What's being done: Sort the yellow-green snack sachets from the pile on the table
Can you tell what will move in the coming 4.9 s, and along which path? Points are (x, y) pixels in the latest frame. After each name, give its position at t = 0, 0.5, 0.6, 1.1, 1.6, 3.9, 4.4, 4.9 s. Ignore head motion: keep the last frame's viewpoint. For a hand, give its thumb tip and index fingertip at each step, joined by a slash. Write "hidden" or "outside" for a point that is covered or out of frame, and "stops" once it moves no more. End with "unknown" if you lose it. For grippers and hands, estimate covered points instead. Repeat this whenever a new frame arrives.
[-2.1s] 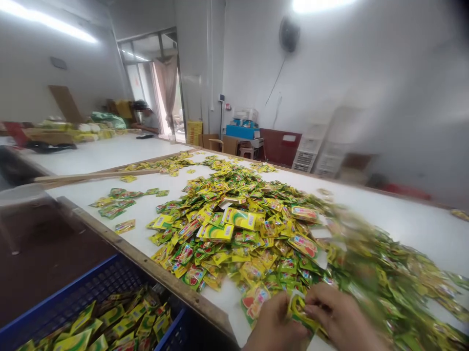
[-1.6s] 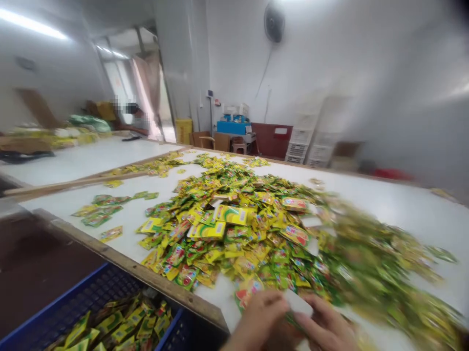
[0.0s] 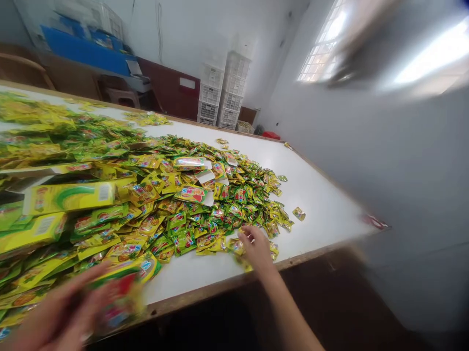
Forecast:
yellow-green snack carton: (136, 269) (136, 269) (136, 269) (160, 265) (160, 265) hidden hidden (150, 318)
bunch of yellow-green sachets: (243, 253) (252, 249) (251, 248) (255, 251) (248, 247) hidden hidden hidden
right hand: (236, 239)/(236, 235) (251, 229)/(254, 229) (249, 233)/(253, 236) (259, 252)/(263, 247) (245, 245)/(251, 243) unknown

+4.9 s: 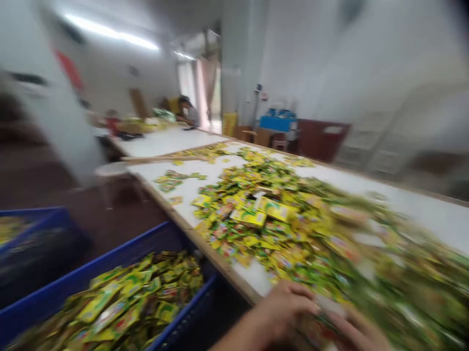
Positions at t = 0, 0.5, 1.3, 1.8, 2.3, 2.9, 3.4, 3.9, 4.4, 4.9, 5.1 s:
yellow-green snack carton: (322, 327) (321, 306) (328, 313) hidden hidden hidden hidden hidden hidden hidden hidden
bunch of yellow-green sachets: hidden hidden hidden (364, 325) outside outside outside (381, 339) (349, 309) (342, 315) (348, 315)
left hand: (321, 313)/(321, 308) (324, 285)/(325, 281) (322, 302)/(329, 290) unknown
right hand: (316, 302)/(313, 298) (335, 292)/(330, 287) (336, 309)/(338, 299) (370, 286)/(371, 277) outside/(399, 327) (382, 332)/outside outside (386, 329)/(383, 338) (344, 316)/(356, 310) (354, 308)/(350, 303) (394, 321)/(394, 329)

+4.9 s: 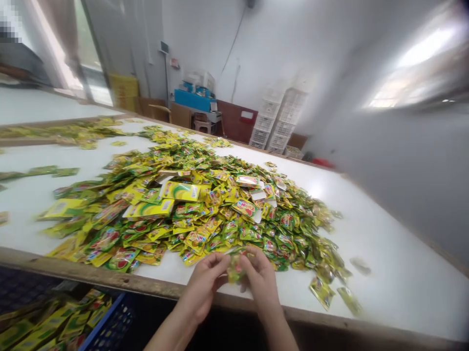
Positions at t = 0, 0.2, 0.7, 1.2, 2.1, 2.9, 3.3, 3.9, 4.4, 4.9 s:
yellow-green snack carton: (150, 209) (150, 209) (150, 209) (150, 209) (154, 214) (230, 245) (235, 274) (231, 276) (232, 275) (227, 271)
bunch of yellow-green sachets: (235, 267) (240, 264) (238, 274) (243, 274) hidden (247, 270) (252, 256) (233, 263) hidden hidden
left hand: (232, 256)/(229, 265) (231, 254)/(226, 264) (241, 259)/(239, 259) (243, 259)/(242, 259) (150, 222)/(159, 206) (240, 261)/(234, 241) (243, 278)/(240, 274) (238, 275)/(241, 271) (235, 266)/(241, 259) (231, 252)/(232, 244)
right hand: (244, 256)/(244, 253) (265, 251)/(266, 255) (240, 268)/(243, 266) (248, 272)/(245, 262) unknown

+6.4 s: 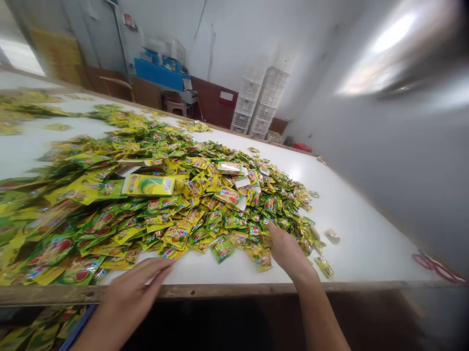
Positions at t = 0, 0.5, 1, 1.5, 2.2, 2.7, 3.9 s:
yellow-green snack carton: (149, 185) (149, 185) (154, 183) (208, 241) (214, 251) (207, 257) (205, 256)
bunch of yellow-green sachets: (258, 253) (215, 255) (224, 276) (225, 257) (226, 233) hidden hidden
left hand: (171, 271)/(172, 264) (163, 247)/(168, 246) (145, 190)/(158, 176) (212, 234)/(206, 230) (211, 245)/(210, 251) (217, 256)/(219, 245) (199, 251)/(203, 243)
right hand: (273, 240)/(264, 235) (219, 249)/(211, 249) (232, 278)/(225, 276) unknown

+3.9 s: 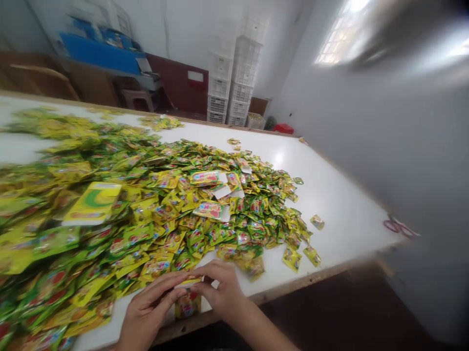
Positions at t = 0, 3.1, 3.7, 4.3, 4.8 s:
yellow-green snack carton: (94, 203) (154, 247) (206, 293) (209, 291) (208, 295)
bunch of yellow-green sachets: hidden (242, 247) (206, 276) hidden hidden
left hand: (181, 291)/(185, 278) (145, 250)/(155, 235) (206, 285)/(206, 285) (207, 284)/(211, 284) (203, 283)/(204, 283)
right hand: (189, 289)/(188, 277) (238, 246)/(240, 241) (215, 274)/(212, 282) (218, 277)/(210, 279) (210, 277)/(205, 275)

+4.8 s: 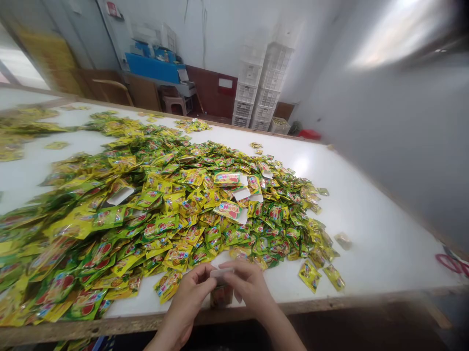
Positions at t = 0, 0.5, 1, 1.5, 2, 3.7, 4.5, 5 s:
yellow-green snack carton: (119, 192) (119, 192) (119, 192) (119, 192) (119, 192) (180, 220) (212, 279) (212, 297)
bunch of yellow-green sachets: hidden hidden (258, 261) (258, 263) (262, 270) hidden (214, 268) (213, 281)
left hand: (219, 278)/(219, 278) (221, 271)/(224, 264) (219, 282)/(221, 268) unknown
right hand: (226, 273)/(221, 270) (226, 266)/(225, 266) (258, 255)/(253, 246) (262, 252)/(266, 259) (268, 262)/(269, 267) unknown

